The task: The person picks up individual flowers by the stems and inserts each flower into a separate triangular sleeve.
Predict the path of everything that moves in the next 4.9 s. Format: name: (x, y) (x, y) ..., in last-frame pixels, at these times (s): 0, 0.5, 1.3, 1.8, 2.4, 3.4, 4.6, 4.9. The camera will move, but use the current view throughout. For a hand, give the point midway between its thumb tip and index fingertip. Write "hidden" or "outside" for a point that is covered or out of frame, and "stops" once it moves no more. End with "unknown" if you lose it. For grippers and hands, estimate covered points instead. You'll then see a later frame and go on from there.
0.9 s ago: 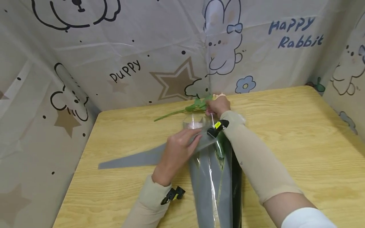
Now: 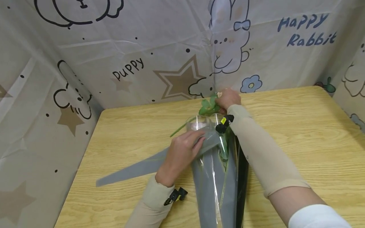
peach rose with green stem: (207, 109) (208, 109) (209, 104) (212, 100) (217, 92) (244, 95) (288, 95) (285, 97)
right hand: (214, 102) (215, 102) (217, 97) (215, 91) (222, 80) (248, 79) (297, 81) (299, 79)

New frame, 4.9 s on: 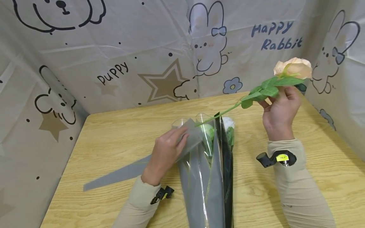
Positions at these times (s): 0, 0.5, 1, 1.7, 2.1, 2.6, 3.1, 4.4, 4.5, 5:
peach rose with green stem: (257, 95) (254, 96) (242, 101) (232, 106) (228, 109) (222, 112) (215, 118) (207, 123) (206, 125) (203, 127)
right hand: (268, 79) (263, 79) (248, 85) (233, 94) (229, 98) (223, 101) (216, 106) (206, 114) (205, 114) (204, 117)

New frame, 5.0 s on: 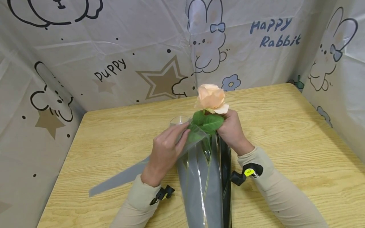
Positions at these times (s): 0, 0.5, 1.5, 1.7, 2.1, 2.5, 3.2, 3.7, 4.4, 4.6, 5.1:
peach rose with green stem: (201, 125) (199, 129) (201, 129) (201, 129) (199, 131) (198, 132) (197, 134) (196, 136) (192, 130) stops
left hand: (185, 127) (185, 127) (188, 129) (188, 129) (188, 129) (188, 129) (189, 130) (187, 130) (178, 125) (181, 126) (178, 125)
right hand: (202, 115) (199, 120) (202, 117) (202, 118) (201, 121) (201, 124) (198, 126) (200, 129) (208, 118) (210, 114) (203, 126)

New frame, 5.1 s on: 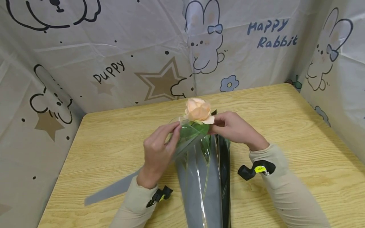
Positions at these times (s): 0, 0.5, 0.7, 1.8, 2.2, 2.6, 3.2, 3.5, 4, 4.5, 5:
peach rose with green stem: (189, 132) (188, 133) (189, 134) (188, 141) (187, 142) (187, 143) (186, 138) (185, 136) (183, 134) stops
grey translucent triangular sleeve: (151, 170) (150, 165) (151, 170) (151, 174) (151, 176) (151, 177) (150, 173) (149, 170) (144, 168) stops
right hand: (202, 127) (192, 139) (187, 135) (185, 136) (186, 139) (186, 140) (188, 137) (193, 135) (205, 116) (201, 120) (196, 124)

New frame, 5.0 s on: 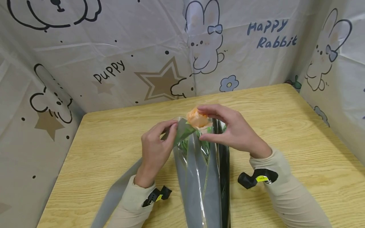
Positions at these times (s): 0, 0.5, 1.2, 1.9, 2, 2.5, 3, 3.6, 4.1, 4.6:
peach rose with green stem: (181, 135) (180, 135) (180, 139) (180, 139) (179, 140) (176, 143) (171, 147) (168, 151) (168, 152) (167, 156)
left hand: (173, 123) (173, 123) (180, 127) (177, 126) (177, 126) (178, 127) (177, 126) (179, 127) (182, 130) (178, 128)
right hand: (196, 124) (195, 123) (193, 126) (194, 123) (193, 124) (189, 127) (184, 133) (183, 138) (186, 145) (191, 134)

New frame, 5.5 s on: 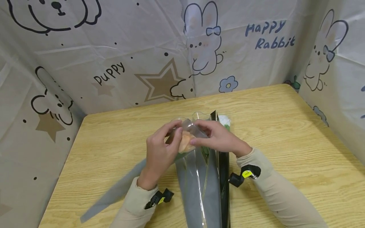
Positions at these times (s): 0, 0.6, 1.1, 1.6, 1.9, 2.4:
peach rose with green stem: (171, 157) (182, 150) (189, 143) (159, 137) (159, 143) (166, 149)
grey translucent triangular sleeve: (148, 170) (166, 172) (173, 167) (163, 162) (170, 165) (171, 171)
left hand: (178, 126) (181, 127) (185, 136) (154, 129) (153, 134) (161, 140)
right hand: (184, 135) (196, 120) (204, 110) stops

